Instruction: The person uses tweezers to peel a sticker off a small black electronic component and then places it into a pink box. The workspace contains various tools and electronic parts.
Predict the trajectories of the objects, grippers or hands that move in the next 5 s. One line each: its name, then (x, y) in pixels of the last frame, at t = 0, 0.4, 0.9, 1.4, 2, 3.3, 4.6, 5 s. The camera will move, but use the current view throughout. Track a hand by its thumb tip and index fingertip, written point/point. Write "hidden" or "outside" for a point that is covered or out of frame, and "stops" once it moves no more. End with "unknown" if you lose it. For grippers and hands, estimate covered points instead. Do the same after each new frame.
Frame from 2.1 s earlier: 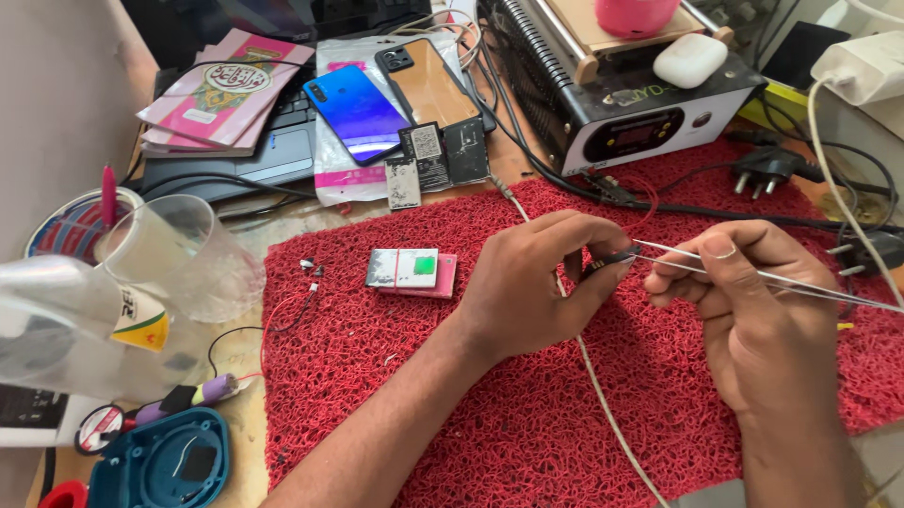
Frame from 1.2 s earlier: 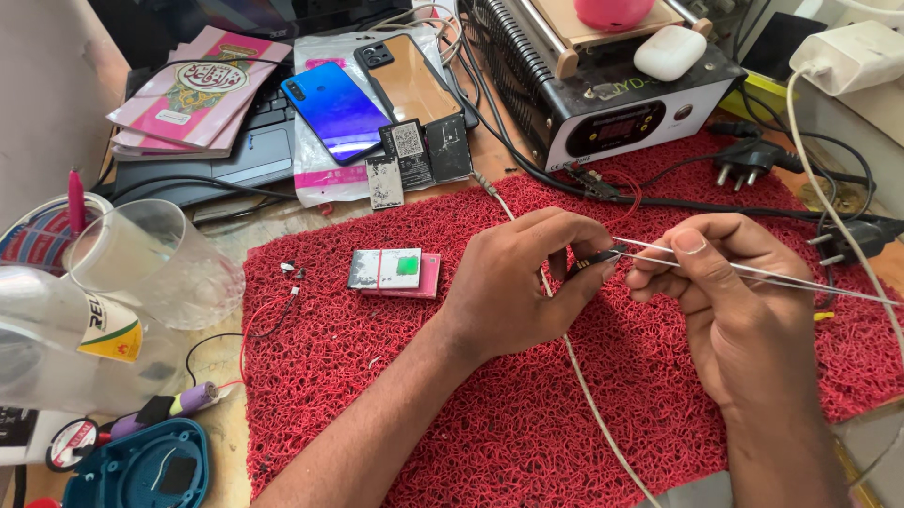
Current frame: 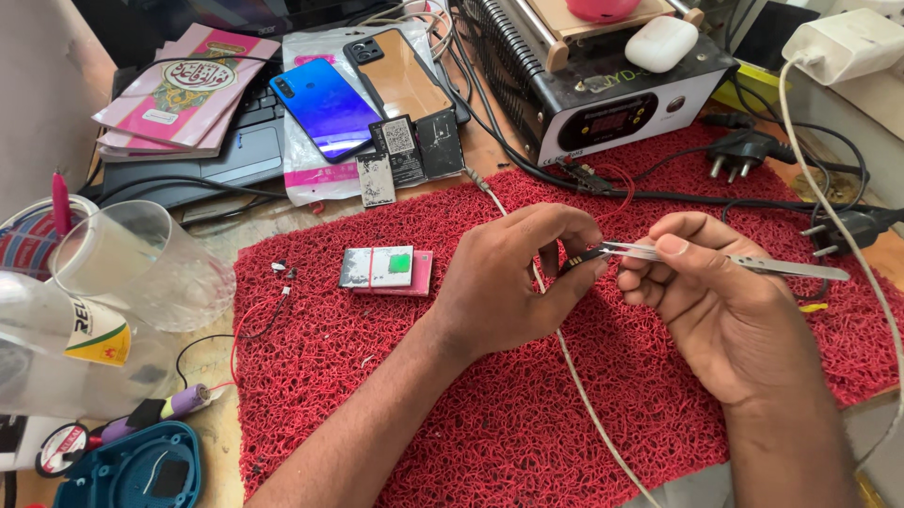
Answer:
metal tweezers: (726, 261) (726, 259) (728, 257) (728, 257) (722, 257) (717, 259) (726, 260) (750, 256)
black phone battery with gold sticker: (579, 260) (583, 266) (584, 265) (584, 267) (585, 267) (585, 268) (584, 266) (594, 292)
left hand: (597, 269)/(590, 236) (597, 278)/(597, 246) (598, 279)/(595, 253) (598, 279)/(595, 253) (592, 282)/(588, 247) (600, 283)/(587, 249) (600, 281)/(590, 251) (614, 317)/(601, 282)
right hand: (674, 242)/(658, 235) (682, 237)/(657, 233) (685, 233)/(660, 235) (689, 230)/(665, 235) (681, 234)/(661, 238) (677, 234)/(657, 242) (679, 234)/(660, 241) (714, 226)/(688, 237)

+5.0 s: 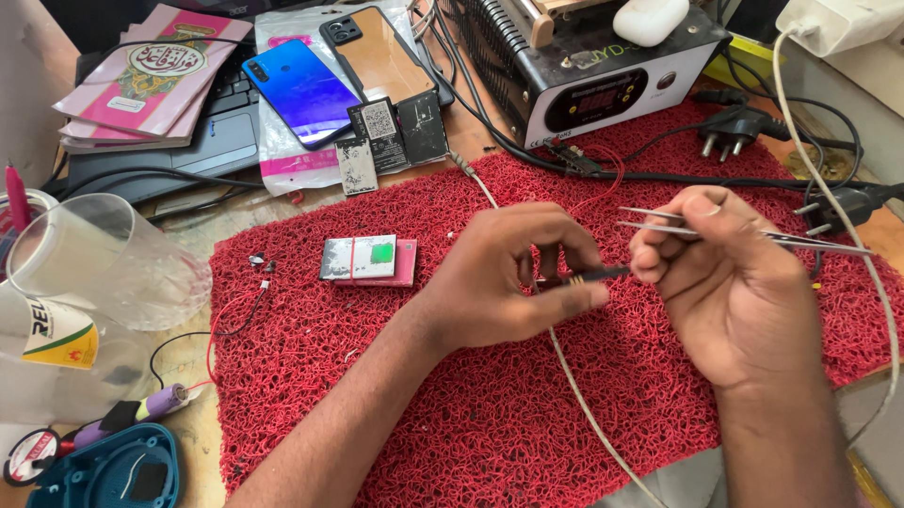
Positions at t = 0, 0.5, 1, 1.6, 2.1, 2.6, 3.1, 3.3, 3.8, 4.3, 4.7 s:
metal tweezers: (744, 236) (756, 236) (760, 240) (701, 244) (701, 243) (677, 248) (718, 240) (718, 242) (759, 221) (749, 212) (735, 220)
black phone battery with gold sticker: (583, 277) (591, 317) (539, 205) (505, 178) (475, 175) (490, 239) (472, 211) (468, 211) (477, 230) (409, 207) (553, 238)
left hand: (604, 303)/(590, 266) (593, 384)/(590, 297) (512, 182)/(515, 178) (471, 152)/(481, 156) (427, 145)/(456, 151) (472, 146)/(524, 186) (409, 139)/(475, 160) (399, 138)/(465, 159) (423, 134)/(499, 179) (328, 123)/(403, 129) (563, 260)/(590, 192)
right hand: (708, 205)/(681, 218) (709, 204)/(689, 207) (669, 217)/(670, 209) (633, 230)/(629, 201) (629, 236)/(624, 205) (611, 246)/(606, 214) (665, 206)/(648, 207) (665, 205)/(646, 213) (689, 208)/(685, 199) (699, 191)/(707, 196) (683, 208)/(682, 210)

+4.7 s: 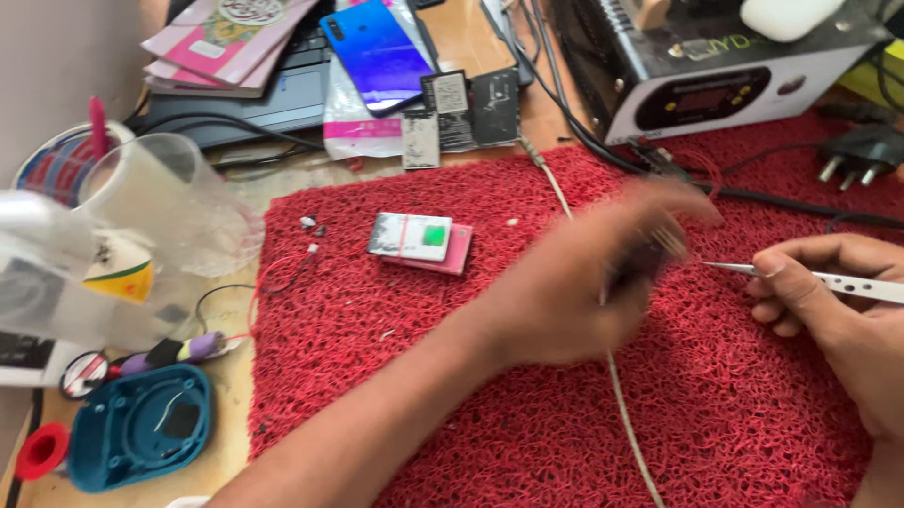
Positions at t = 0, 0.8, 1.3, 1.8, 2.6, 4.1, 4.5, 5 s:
metal tweezers: (826, 281) (810, 297) (859, 318) (840, 335) (838, 331) (790, 321) (775, 311) (769, 309)
black phone battery with gold sticker: (638, 264) (698, 360) (655, 276) (663, 281) (665, 284) (666, 283) (658, 295) (696, 274)
left hand: (642, 290)/(698, 223) (685, 374)/(717, 335) (653, 293)/(665, 268) (663, 301)/(676, 276) (662, 299)/(673, 279) (653, 249)/(679, 231) (676, 278)/(677, 257) (682, 261)/(697, 274)
right hand: (769, 256)/(763, 258) (730, 278)/(727, 272) (793, 307)/(796, 275) (777, 329)/(783, 292) (776, 324)/(779, 286) (710, 337)/(721, 264) (702, 322)/(719, 256) (706, 295)/(716, 257)

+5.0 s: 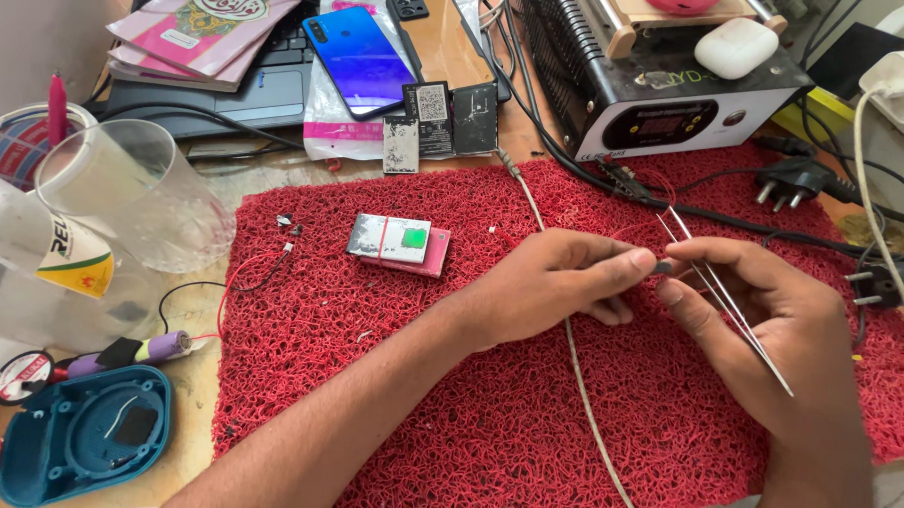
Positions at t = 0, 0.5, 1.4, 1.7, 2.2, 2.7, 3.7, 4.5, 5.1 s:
metal tweezers: (727, 302) (727, 296) (697, 302) (695, 301) (695, 302) (695, 300) (675, 328) (684, 333) (750, 306)
black phone battery with gold sticker: (657, 268) (597, 212) (623, 234) (617, 225) (604, 210) (601, 204) (589, 220) stops
left hand: (641, 255)/(661, 269) (571, 177)/(614, 202) (635, 291)/(656, 170) (650, 280)/(613, 162) (550, 163)/(617, 213) (549, 154)/(613, 186) (520, 146)/(566, 128) (524, 148)/(578, 128) (582, 206)/(584, 161)
right hand: (668, 290)/(678, 252) (667, 286)/(680, 250) (652, 305)/(654, 254) (643, 315)/(654, 260) (649, 309)/(652, 258) (645, 307)/(651, 259) (623, 318)/(634, 281) (632, 314)/(640, 286) (705, 301)/(710, 272)

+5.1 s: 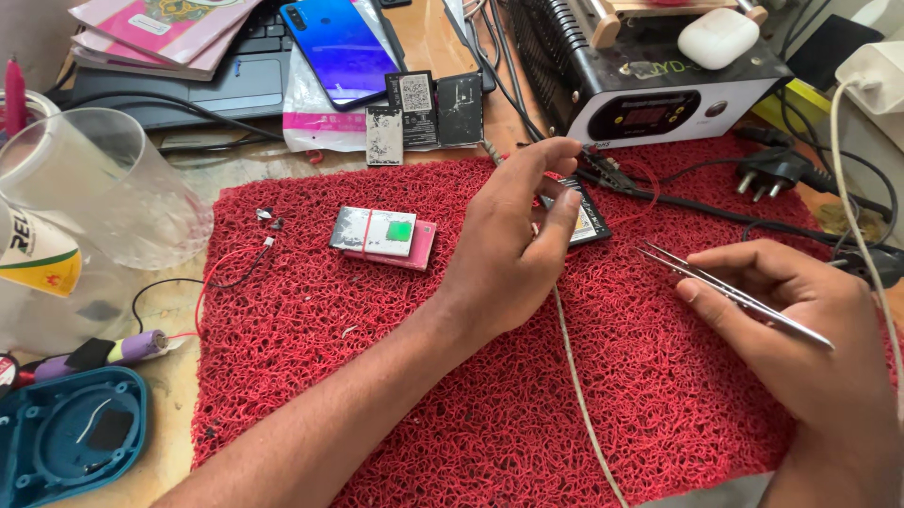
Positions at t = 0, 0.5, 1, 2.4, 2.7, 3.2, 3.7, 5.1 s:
metal tweezers: (736, 296) (730, 283) (738, 287) (736, 305) (737, 302) (738, 297) (735, 296) (701, 295)
black phone battery with gold sticker: (579, 213) (579, 213) (579, 213) (623, 204) (594, 214) (586, 226) stops
left hand: (571, 197)/(572, 151) (565, 219)/(576, 161) (558, 246)/(561, 172) (626, 262)/(603, 144) (603, 260)/(580, 157) (587, 268)/(571, 177) (584, 268)/(567, 178) (598, 262)/(599, 252)
right hand: (692, 293)/(697, 263) (693, 283)/(694, 256) (788, 278)/(806, 247) (686, 295)/(698, 272) (704, 297)/(715, 272) (718, 302)/(724, 276) (714, 299)/(721, 276) (687, 306)/(690, 274)

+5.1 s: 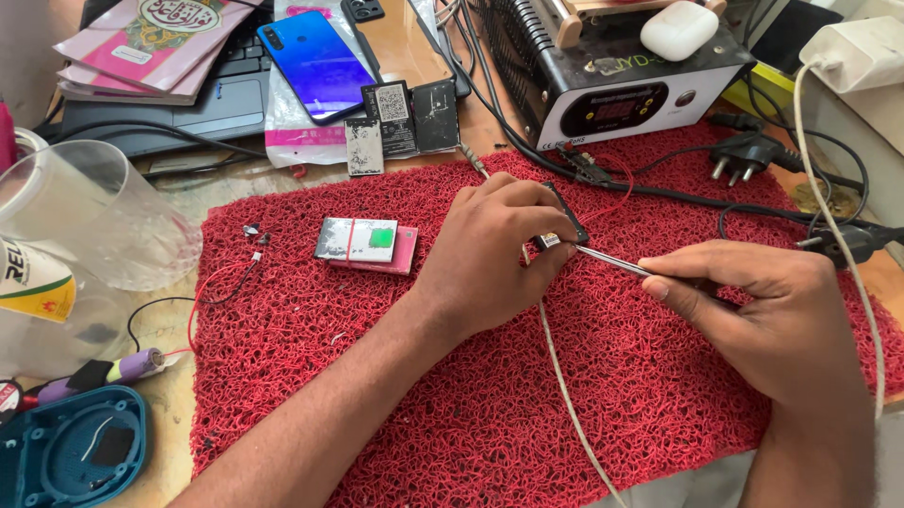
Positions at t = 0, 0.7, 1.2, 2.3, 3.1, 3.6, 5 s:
metal tweezers: (658, 277) (654, 272) (652, 274) (657, 269) (620, 262) (651, 317) hidden
black phone battery with gold sticker: (558, 219) (556, 219) (557, 218) (558, 221) (532, 229) (541, 243) (266, 102)
left hand: (565, 252)/(565, 243) (558, 250)/(560, 233) (555, 252)/(556, 244) (553, 254)/(553, 252) (582, 353)/(572, 330) (612, 374)/(583, 354) (589, 316)/(593, 295)
right hand: (651, 289)/(652, 258) (649, 284)/(652, 253) (645, 287)/(650, 255) (647, 285)/(656, 248) (642, 278)/(646, 258) (550, 254)/(564, 219) (317, 86)/(302, 62)

